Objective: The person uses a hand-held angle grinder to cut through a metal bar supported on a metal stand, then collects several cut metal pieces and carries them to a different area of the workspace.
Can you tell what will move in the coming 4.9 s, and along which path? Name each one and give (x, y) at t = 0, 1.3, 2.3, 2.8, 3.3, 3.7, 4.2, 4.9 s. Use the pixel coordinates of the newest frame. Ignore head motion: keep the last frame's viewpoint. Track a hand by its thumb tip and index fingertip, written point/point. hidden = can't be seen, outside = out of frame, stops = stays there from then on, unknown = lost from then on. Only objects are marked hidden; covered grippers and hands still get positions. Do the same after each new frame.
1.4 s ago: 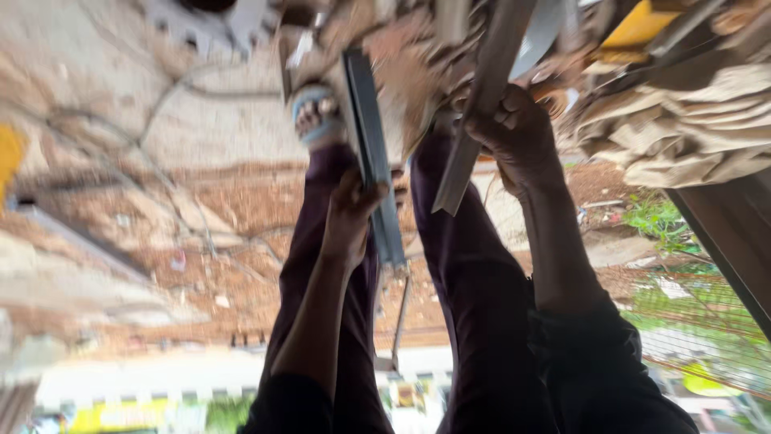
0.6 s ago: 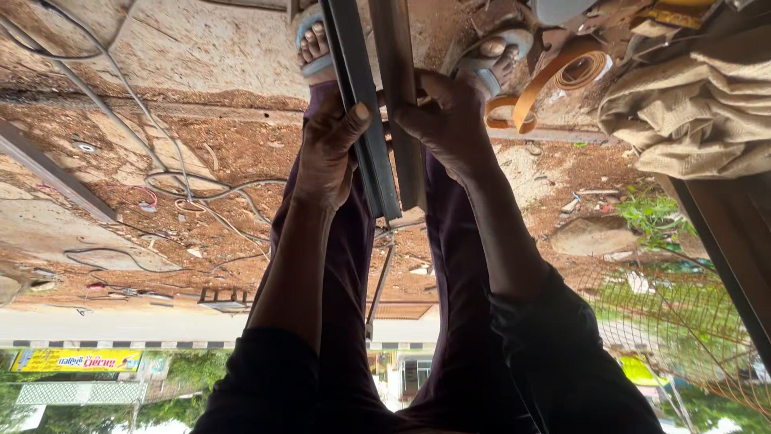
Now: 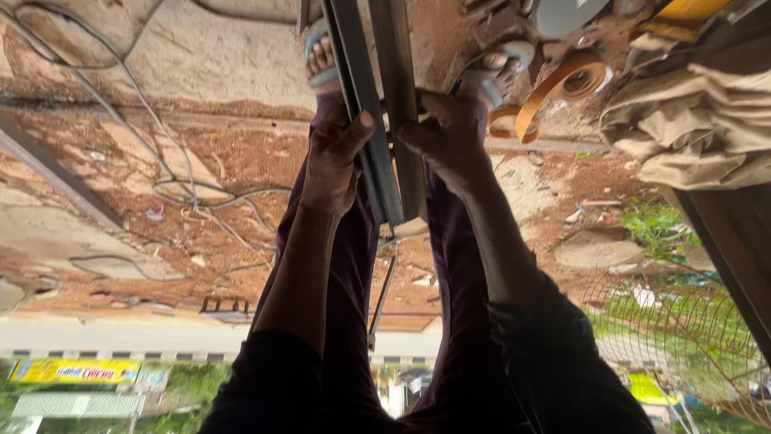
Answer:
grey angle iron bars: (364, 108) (383, 112) (379, 99) (333, 204) outside hidden hidden hidden
long rusty angle iron: (399, 102) (408, 104) (402, 86) (371, 184) outside hidden hidden hidden
short rusty metal bar: hidden hidden (652, 15) (732, 233) outside hidden hidden hidden
left hand: (369, 118)/(376, 99) (407, 128)/(406, 108) (412, 133)/(404, 109) (400, 234)/(388, 186) outside unknown
right hand: (396, 128)/(392, 101) outside (618, 44)/(621, 36) outside unknown

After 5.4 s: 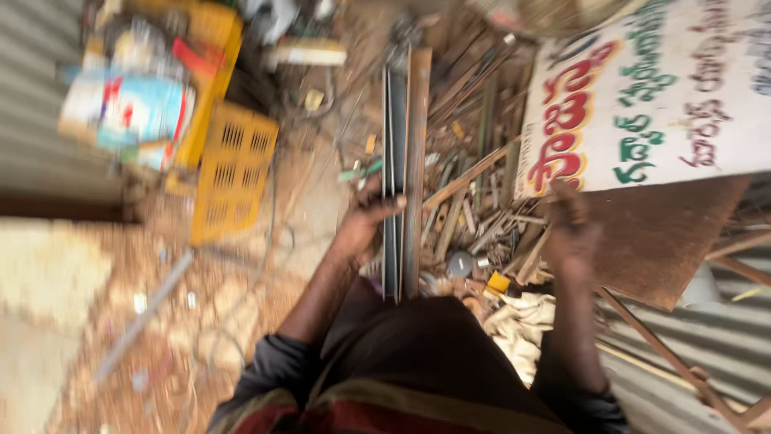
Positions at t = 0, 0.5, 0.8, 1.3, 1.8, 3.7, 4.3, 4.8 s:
grey angle iron bars: (394, 183) (324, 251) (288, 319) outside outside outside outside outside
long rusty angle iron: (416, 175) (341, 233) (298, 300) outside outside hidden hidden hidden
left hand: (403, 205)/(399, 170) (350, 271)/(343, 246) (298, 325)/(291, 304) outside outside outside outside outside
right hand: (553, 206)/(555, 190) (400, 280)/(391, 268) (347, 341)/(341, 337) outside outside outside unknown

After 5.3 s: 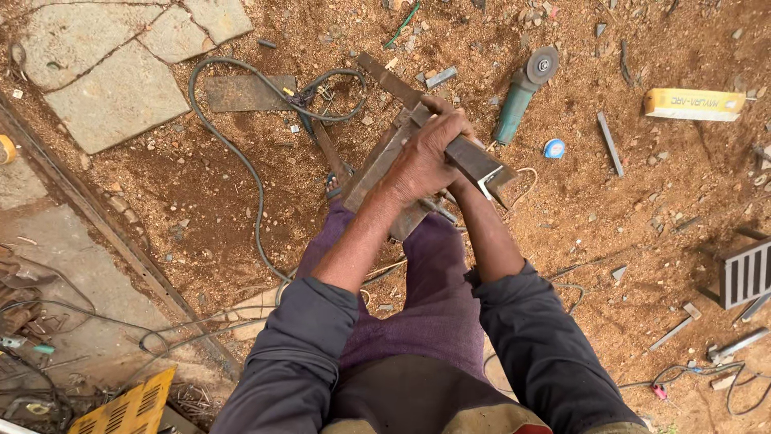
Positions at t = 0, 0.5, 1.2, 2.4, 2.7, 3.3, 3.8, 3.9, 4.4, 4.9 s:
grey angle iron bars: (458, 148) (457, 148) (444, 114) (419, 180) (404, 153) (407, 130) (423, 131) (423, 126) (422, 122) (431, 122)
left hand: (465, 163)/(469, 136) (466, 162)/(467, 135) (460, 142)/(458, 121) (423, 141)/(420, 141) (421, 141)/(419, 129) (418, 154)/(394, 134) (426, 150)/(405, 124) (426, 149)/(406, 125) (423, 143)/(403, 121) (431, 145)/(406, 120)
right hand: (417, 149)/(420, 127) (410, 148)/(415, 127) (408, 157)/(412, 135) (390, 204)/(397, 207) (381, 209)/(384, 211) (409, 190)/(415, 168) (442, 117)/(447, 114) (441, 113)/(445, 109) stops

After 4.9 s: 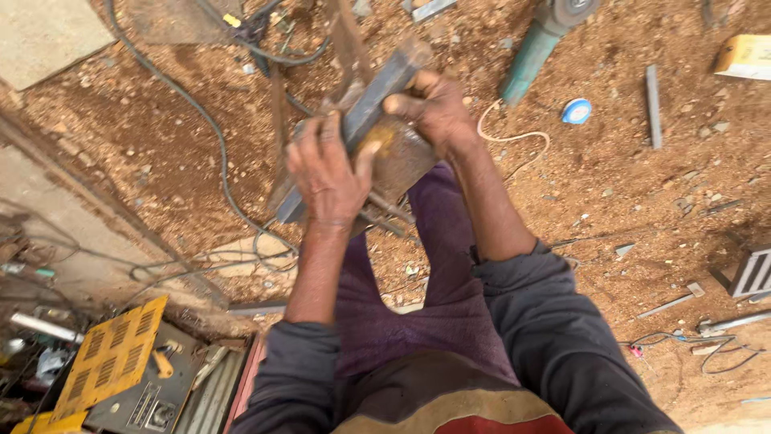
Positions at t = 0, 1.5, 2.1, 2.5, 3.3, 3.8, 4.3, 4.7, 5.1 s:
grey angle iron bars: (353, 130) (338, 134) (295, 190) (295, 190) (308, 162) (292, 175) (291, 171) (290, 172) (287, 179)
teal angle grinder: (542, 42) (530, 135) (679, 406) (539, 310) (519, 115) (513, 97) (517, 97) (524, 84) (527, 91)
left hand: (369, 145)/(331, 113) (351, 98)/(334, 84) (525, 403)/(508, 305) (515, 388)/(522, 324) (322, 83)/(318, 90) (315, 89)/(326, 106) (320, 90)/(331, 106) (316, 88)/(330, 107) (311, 93)/(329, 111)
right hand: (387, 104)/(389, 88) (536, 154)/(505, 142) (583, 365)/(622, 258) (563, 327)/(516, 257) (523, 156)/(550, 85) (526, 139)/(548, 55) (520, 143)/(554, 58) (538, 126)/(560, 31) (535, 128)/(560, 40)

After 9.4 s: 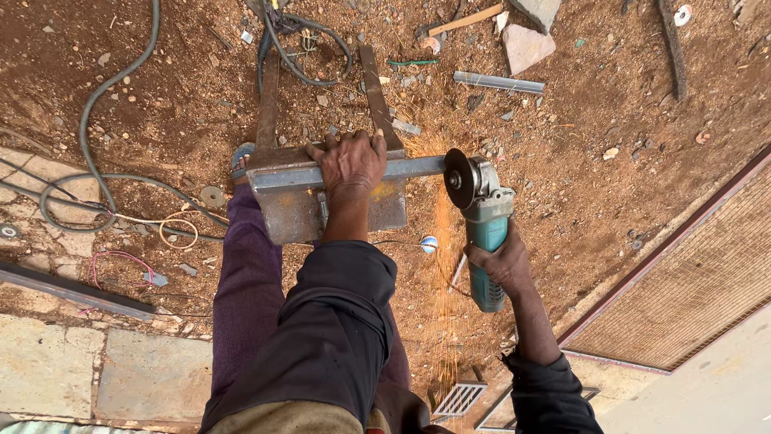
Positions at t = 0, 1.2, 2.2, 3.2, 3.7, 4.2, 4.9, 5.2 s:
teal angle grinder: (484, 229) (486, 220) (484, 230) (481, 231) (482, 232) (482, 228) (488, 214) (488, 218)

